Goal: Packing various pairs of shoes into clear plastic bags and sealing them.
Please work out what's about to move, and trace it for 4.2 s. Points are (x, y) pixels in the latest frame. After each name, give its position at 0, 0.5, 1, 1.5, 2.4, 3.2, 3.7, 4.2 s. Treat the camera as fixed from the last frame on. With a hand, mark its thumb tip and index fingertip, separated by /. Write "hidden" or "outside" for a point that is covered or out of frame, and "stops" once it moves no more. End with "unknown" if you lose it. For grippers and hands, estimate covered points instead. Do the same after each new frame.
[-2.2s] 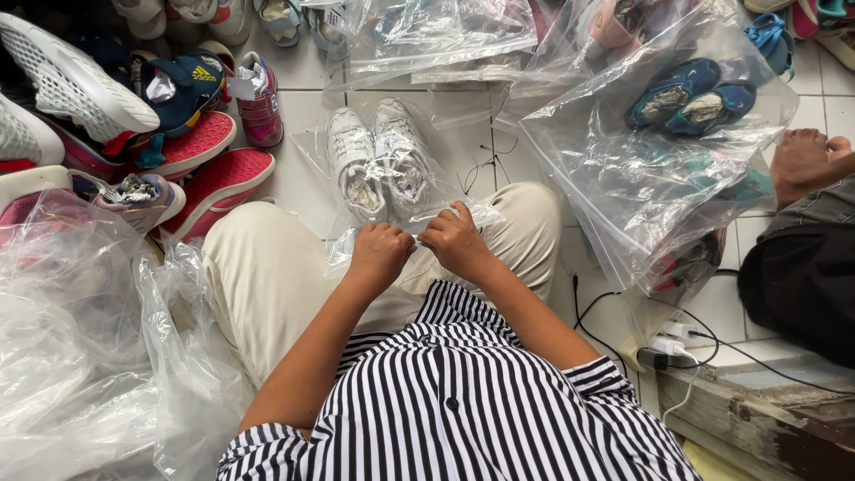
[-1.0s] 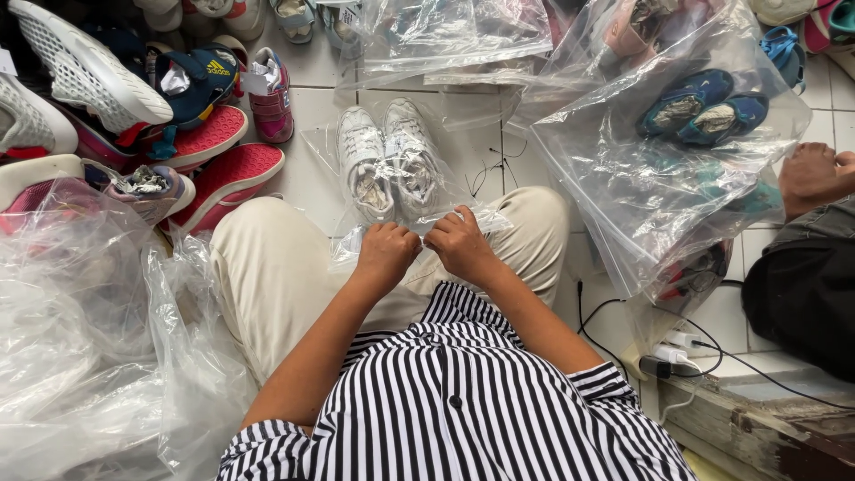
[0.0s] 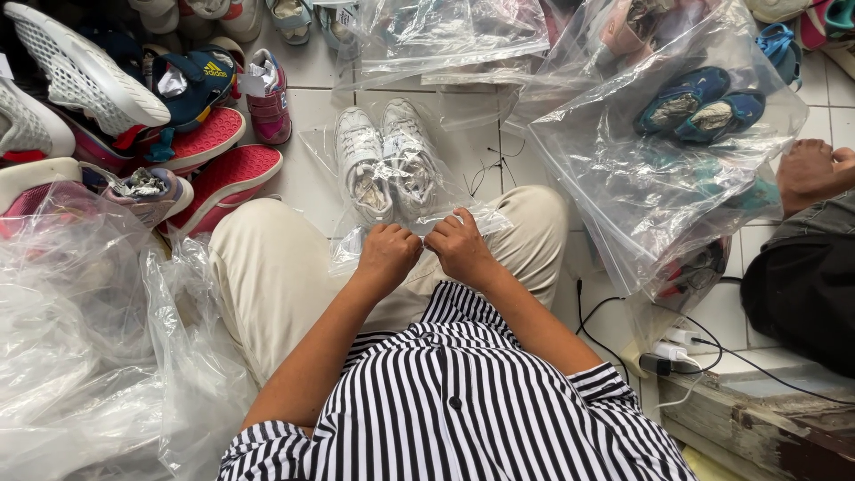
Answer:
left hand: (418, 246)/(412, 248) (400, 247)/(398, 247) (404, 249)/(402, 247) (406, 251)/(402, 252) (399, 253)/(396, 254) (389, 257)/(383, 257) (391, 259)/(384, 258) (390, 264)/(387, 259)
right hand: (424, 243)/(430, 243) (422, 242)/(426, 237) (412, 245)/(418, 243) (412, 246)/(420, 245) (407, 247)/(413, 246) stops

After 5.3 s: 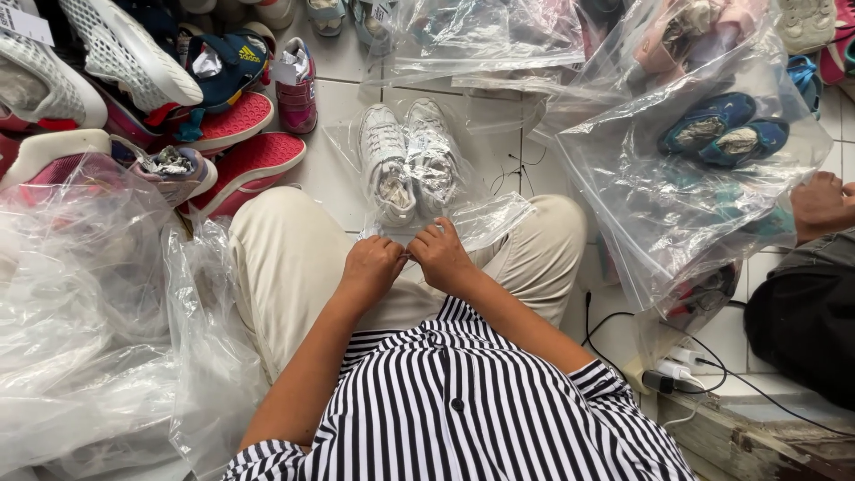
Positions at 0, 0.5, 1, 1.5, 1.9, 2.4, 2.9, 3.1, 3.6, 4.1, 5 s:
clear plastic bag with white sneakers: (412, 167) (409, 167) (410, 166) (412, 166) (410, 165) (410, 165) (411, 166) (410, 167) (398, 168) (403, 163) outside
left hand: (401, 257)/(398, 254) (396, 250)/(393, 245) (399, 251)/(397, 246) (393, 250)/(388, 246) (397, 247)/(391, 246) (399, 251)/(392, 245) (405, 254)/(394, 248) (397, 239)/(385, 241) (339, 221)/(326, 231) (329, 216)/(315, 226) outside
right hand: (407, 253)/(414, 252) (408, 252)/(411, 244) (408, 248)/(412, 249) (404, 249)/(407, 242) (399, 246)/(406, 244) (399, 248)/(405, 245) (402, 248)/(410, 247) (403, 242)/(417, 240) (461, 221)/(473, 221) (485, 213)/(499, 216) unknown

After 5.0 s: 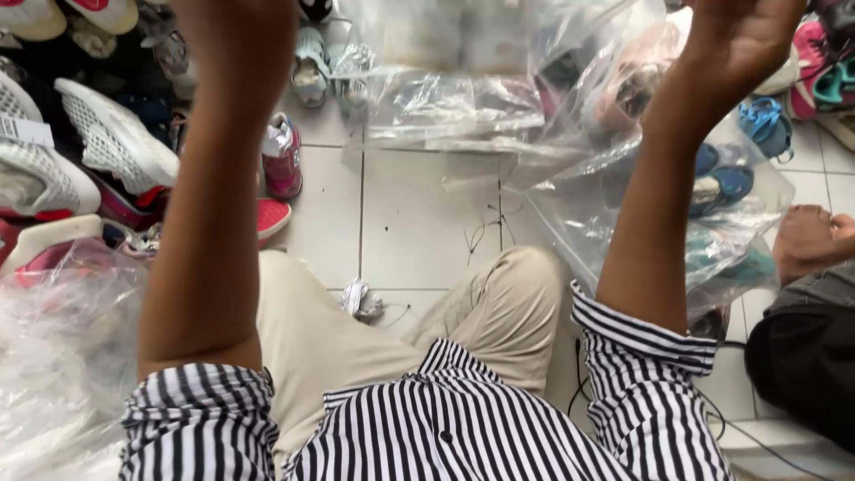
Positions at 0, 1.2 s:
clear plastic bag with white sneakers: (450, 29) outside
left hand: (290, 1)/(301, 8) (302, 245)/(294, 231)

